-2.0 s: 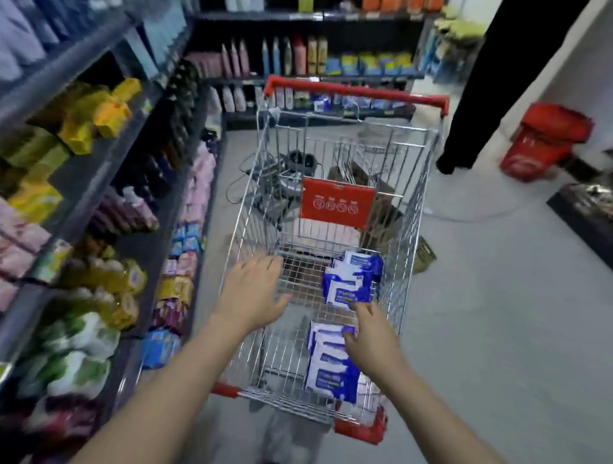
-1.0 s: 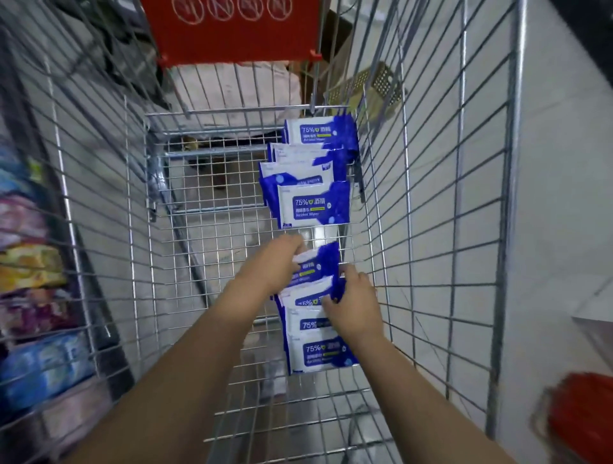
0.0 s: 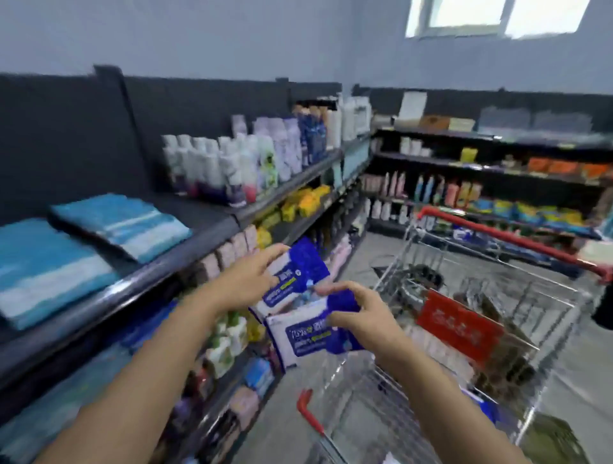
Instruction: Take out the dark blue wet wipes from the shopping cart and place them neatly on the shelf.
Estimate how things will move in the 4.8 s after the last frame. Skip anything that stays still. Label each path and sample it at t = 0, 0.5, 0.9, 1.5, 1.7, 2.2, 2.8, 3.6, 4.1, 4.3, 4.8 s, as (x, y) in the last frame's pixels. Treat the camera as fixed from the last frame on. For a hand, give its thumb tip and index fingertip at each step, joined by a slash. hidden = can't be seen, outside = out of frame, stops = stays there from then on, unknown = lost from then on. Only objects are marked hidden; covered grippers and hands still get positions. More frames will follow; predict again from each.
dark blue wet wipes pack: (290, 276) outside outside outside outside outside stops
dark blue wet wipes pack: (314, 329) outside outside outside outside outside stops
dark blue wet wipes pack: (437, 392) (437, 392) (437, 392) (437, 392) (437, 392) (437, 392) (437, 392) (437, 392) (437, 410) (444, 391) (402, 283)
dark blue wet wipes pack: hidden hidden hidden hidden hidden hidden hidden (435, 405) (429, 413) (435, 407) (439, 311)
left hand: (276, 280)/(289, 253) outside outside outside outside outside (361, 334)/(354, 303) (427, 385)/(427, 385) (432, 410)/(438, 403) (436, 392)/(438, 389) (395, 276)/(395, 272)
right hand: (326, 327)/(317, 301) outside outside outside outside outside (414, 355)/(426, 328) (435, 422)/(452, 409) (438, 436)/(438, 430) (445, 432)/(442, 427) (426, 310)/(435, 319)

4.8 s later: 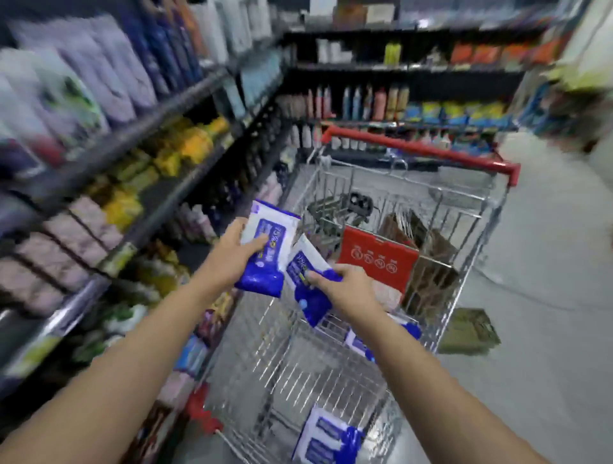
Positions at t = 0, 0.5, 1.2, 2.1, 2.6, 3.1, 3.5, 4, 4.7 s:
dark blue wet wipes pack: (311, 280) outside outside outside outside hidden hidden hidden hidden
dark blue wet wipes pack: hidden hidden hidden hidden hidden hidden hidden (369, 315) (381, 329)
dark blue wet wipes pack: (374, 333) (374, 333) (374, 333) (374, 333) (374, 333) (374, 333) (374, 333) (374, 333) (354, 352)
right hand: (305, 276)/(315, 288) outside unknown

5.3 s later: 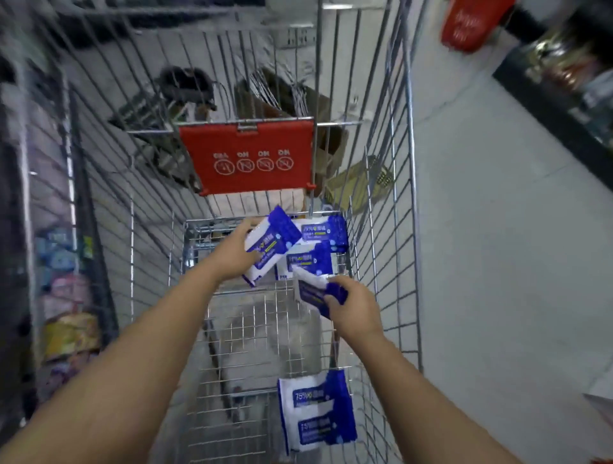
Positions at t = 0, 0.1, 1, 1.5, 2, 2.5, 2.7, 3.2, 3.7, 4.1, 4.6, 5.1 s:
dark blue wet wipes pack: (271, 245) (244, 240) hidden hidden hidden hidden hidden hidden hidden hidden hidden hidden
dark blue wet wipes pack: (306, 260) (306, 260) (306, 260) (306, 260) (306, 260) (306, 260) (306, 260) (306, 260) (306, 260) (306, 260) (300, 260) (299, 278)
left hand: (258, 255)/(263, 227) (224, 252)/(230, 210) unknown

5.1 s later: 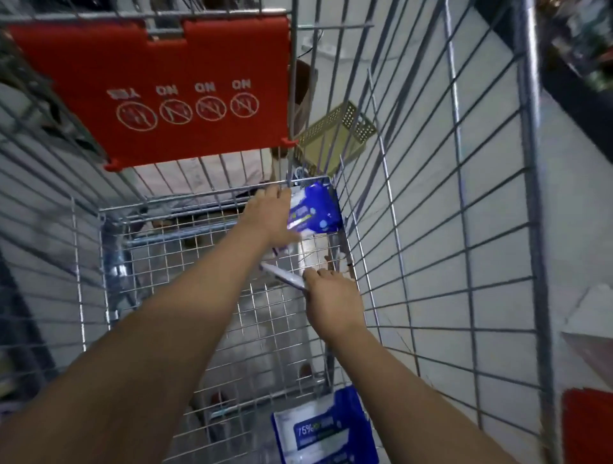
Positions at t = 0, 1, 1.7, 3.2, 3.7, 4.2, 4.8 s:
dark blue wet wipes pack: hidden (307, 258) (307, 258) (307, 258) (307, 258) (307, 258) (281, 232)

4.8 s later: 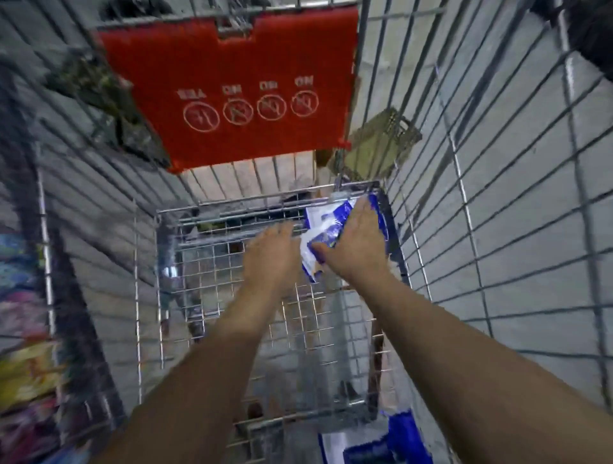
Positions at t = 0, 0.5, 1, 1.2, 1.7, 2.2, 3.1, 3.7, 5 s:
dark blue wet wipes pack: (330, 210) (358, 219) (286, 303) outside hidden hidden hidden hidden hidden
dark blue wet wipes pack: (330, 237) (355, 281) (375, 361) hidden hidden hidden hidden hidden hidden
left hand: (298, 238)/(290, 221) (345, 229)/(336, 199) (266, 313)/(256, 290) outside unknown
right hand: (317, 241)/(367, 198) (363, 283)/(383, 275) (378, 362)/(370, 336) outside unknown

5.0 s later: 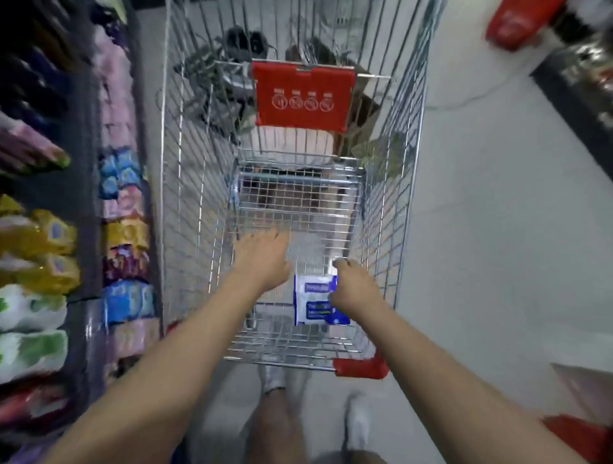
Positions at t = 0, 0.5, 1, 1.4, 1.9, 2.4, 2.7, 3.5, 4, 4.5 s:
dark blue wet wipes pack: (317, 286) (322, 288) (331, 288) (275, 226) hidden hidden hidden hidden hidden hidden
dark blue wet wipes pack: (321, 310) (311, 316) (315, 305) (309, 268) hidden hidden hidden hidden hidden hidden
left hand: (289, 255)/(285, 227) (305, 287)/(307, 275) (316, 300)/(316, 290) (262, 244)/(265, 226) unknown
right hand: (335, 295)/(335, 263) (327, 312)/(325, 301) (329, 299)/(329, 295) (313, 270)/(313, 259) unknown

